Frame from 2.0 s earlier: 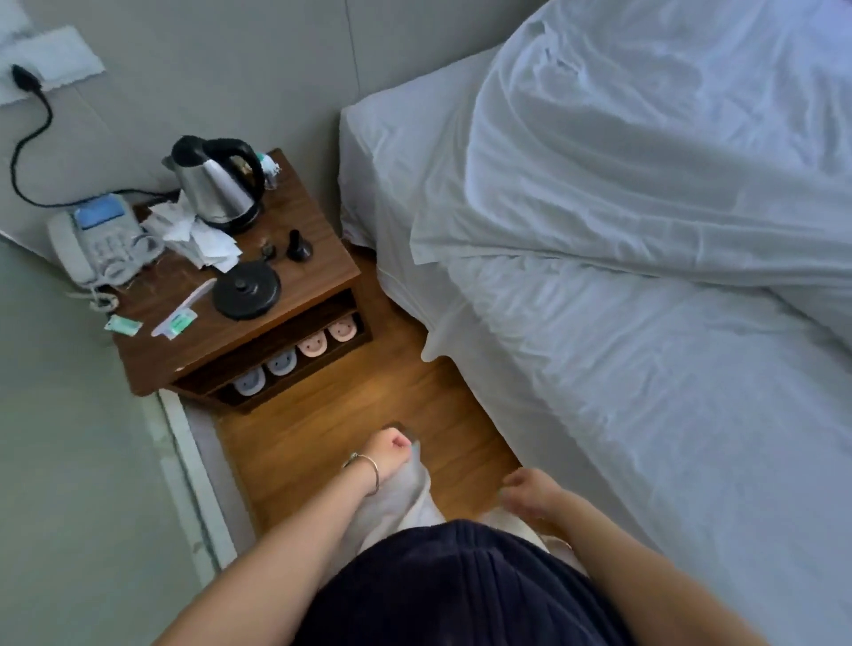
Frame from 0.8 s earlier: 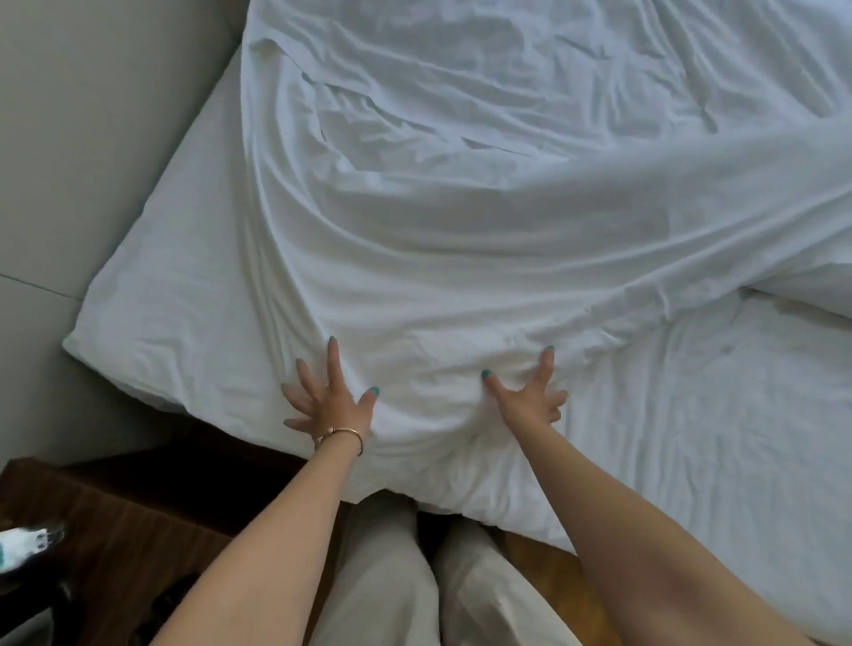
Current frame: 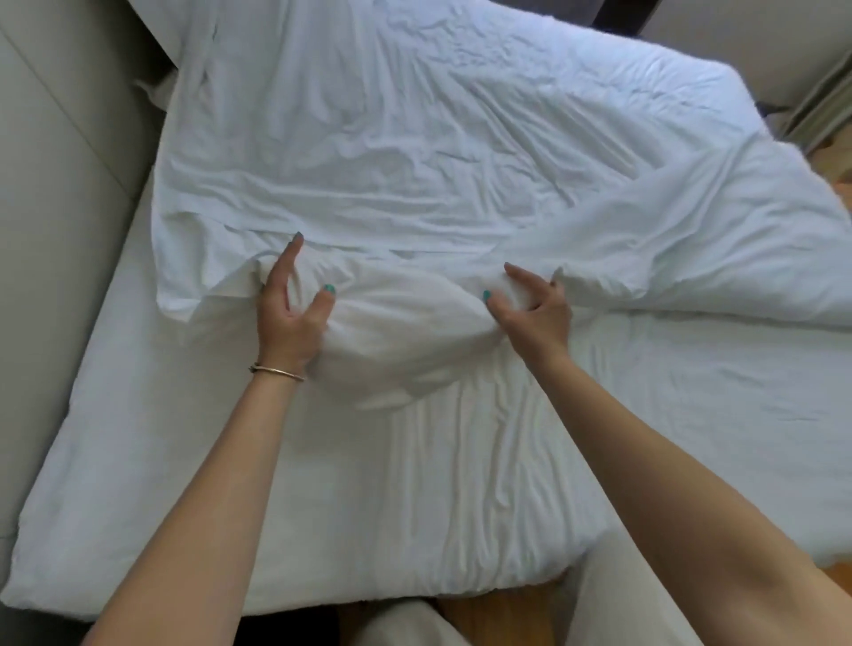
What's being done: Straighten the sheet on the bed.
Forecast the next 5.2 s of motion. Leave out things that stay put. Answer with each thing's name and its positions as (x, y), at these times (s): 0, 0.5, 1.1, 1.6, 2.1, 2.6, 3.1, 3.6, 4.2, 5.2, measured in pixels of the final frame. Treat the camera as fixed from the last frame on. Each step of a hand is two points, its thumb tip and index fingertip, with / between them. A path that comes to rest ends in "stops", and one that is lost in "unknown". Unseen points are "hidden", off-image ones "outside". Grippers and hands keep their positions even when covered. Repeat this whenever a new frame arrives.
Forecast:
white duvet (top sheet): (466, 213) (475, 177) (427, 135) (411, 145) (428, 168) (494, 170) (571, 201) (554, 204) (539, 215) (534, 202)
left hand: (331, 289)/(300, 239) (325, 67)/outside (376, 75)/(372, 43) (367, 105)/(364, 77) (370, 97)/(365, 77) (375, 98)/(363, 80) (588, 143)/(589, 111) (529, 103)/(526, 94) (565, 148)/(555, 123) (543, 92)/(548, 84)
right hand: (489, 295)/(504, 268) (487, 60)/(493, 33) (393, 93)/(399, 66) (387, 131)/(389, 111) (390, 123)/(395, 106) (515, 134)/(521, 121) (628, 165)/(637, 134) (621, 134)/(619, 128) (606, 151)/(604, 142) (589, 111)/(606, 97)

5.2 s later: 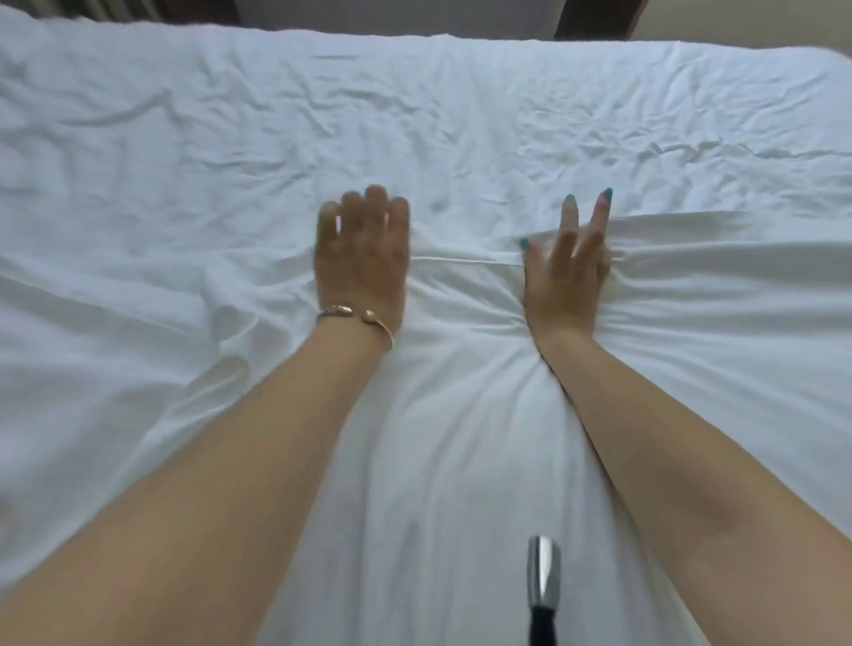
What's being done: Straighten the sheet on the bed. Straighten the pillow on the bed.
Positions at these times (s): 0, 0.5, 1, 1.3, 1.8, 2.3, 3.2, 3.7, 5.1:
white duvet (top sheet): (453, 426) (470, 452) (247, 506) (250, 471) (282, 470) (223, 458) (268, 440) (261, 477) outside
left hand: (366, 242)/(377, 217) (463, 297)/(426, 244) (70, 373)/(48, 289) (169, 374)/(140, 269) (185, 375)/(162, 303) (17, 257)/outside outside (209, 393)/(178, 320) outside
right hand: (529, 245)/(568, 206) (491, 347)/(510, 293) (290, 445)/(300, 360) (239, 370)/(252, 256) (277, 328)/(262, 260) (288, 279)/(313, 197) (276, 306)/(318, 252) (297, 293)/(335, 253) outside

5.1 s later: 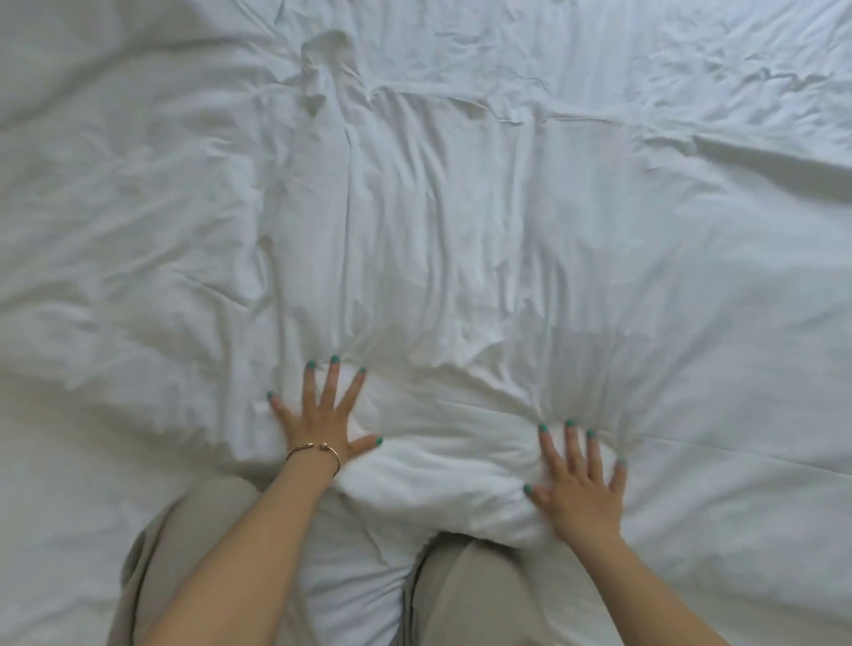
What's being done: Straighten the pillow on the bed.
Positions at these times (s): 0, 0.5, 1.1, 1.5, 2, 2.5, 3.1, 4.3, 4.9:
white duvet (top sheet): (479, 306) (392, 292) (351, 271) (335, 255) (345, 259) (349, 249) (378, 252) (274, 242) (245, 239)
left hand: (381, 430)/(355, 366) (169, 267)/(157, 204) (62, 36)/outside outside outside outside outside outside outside
right hand: (526, 477)/(551, 425) (229, 321)/(265, 262) (45, 133)/(76, 56) (66, 159)/(99, 86) (63, 185)/(105, 121) (54, 142)/(108, 94) (148, 207)/(199, 180) (92, 418)/(102, 331) (88, 383)/(107, 337)

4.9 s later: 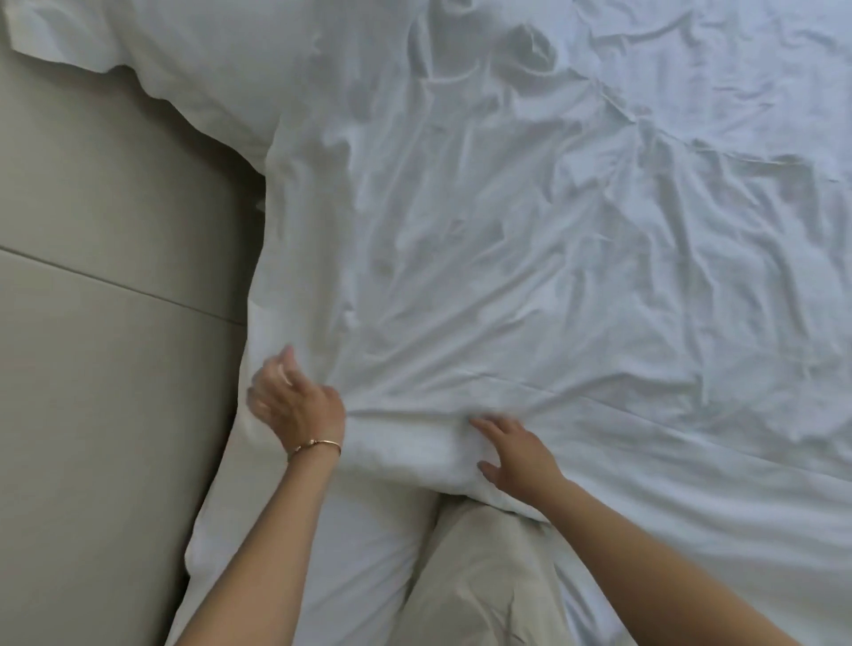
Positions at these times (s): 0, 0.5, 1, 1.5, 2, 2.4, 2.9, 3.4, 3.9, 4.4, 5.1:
white duvet (top sheet): (559, 306) (590, 319) (607, 321) (707, 368) (831, 380) (831, 380) (831, 380) (831, 380) outside outside outside
left hand: (314, 393)/(288, 349) (412, 445)/(381, 372) (456, 452)/(461, 367) (623, 521)/(591, 473) outside/(839, 567) outside/(838, 552) outside/(851, 529) outside outside outside outside
right hand: (478, 462)/(472, 412) (562, 470)/(556, 428) (684, 521)/(672, 477) (748, 578)/(745, 540) outside outside outside outside outside outside outside

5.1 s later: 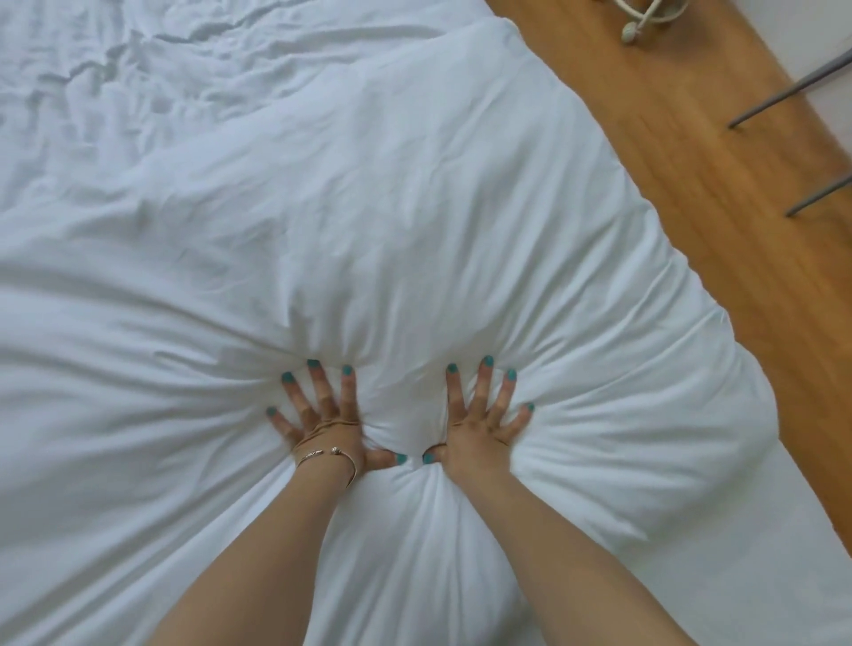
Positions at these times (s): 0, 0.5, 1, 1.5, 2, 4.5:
white duvet (top sheet): (359, 346) (364, 369) (440, 325) (432, 312) (428, 310) (163, 506)
left hand: (414, 453)/(330, 358) (520, 400)/(437, 354) (720, 421)/(664, 320) (718, 419)/(663, 319) (688, 410)/(648, 319) outside
right hand: (419, 449)/(464, 367) (634, 412)/(647, 353) (730, 343)/(774, 377) (748, 288)/(738, 304) (723, 265)/(711, 276) outside

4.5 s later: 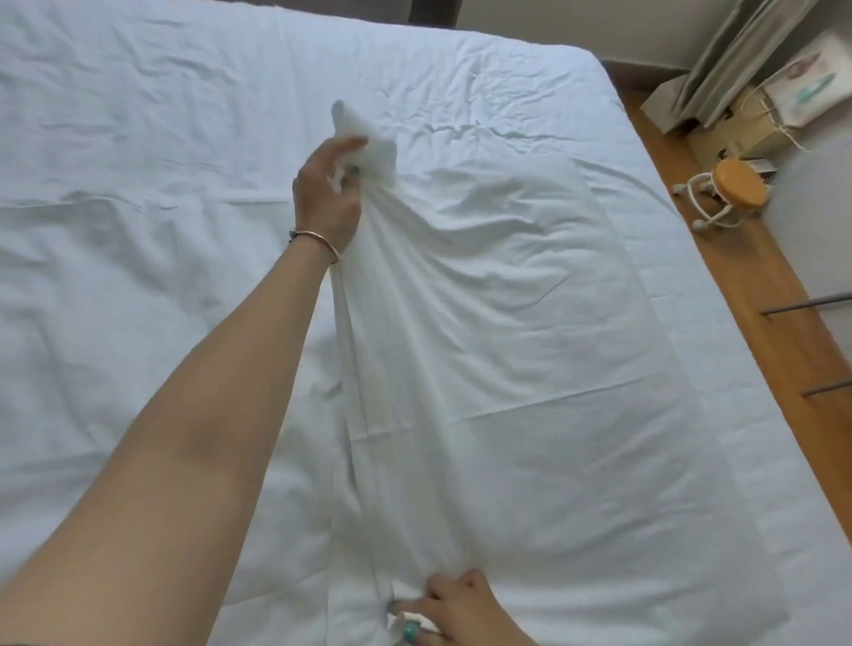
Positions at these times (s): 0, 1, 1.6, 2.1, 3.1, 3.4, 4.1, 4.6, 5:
white duvet (top sheet): (386, 413) (405, 416) (450, 438) (339, 458) outside outside outside outside outside
left hand: (341, 198)/(347, 166) (469, 436)/(433, 382) (388, 471)/(354, 424) (419, 536)/(380, 489) outside outside outside unknown
right hand: outside/(401, 638) (582, 451)/(593, 397) (656, 485)/(678, 404) (596, 472)/(600, 425) outside outside outside outside outside

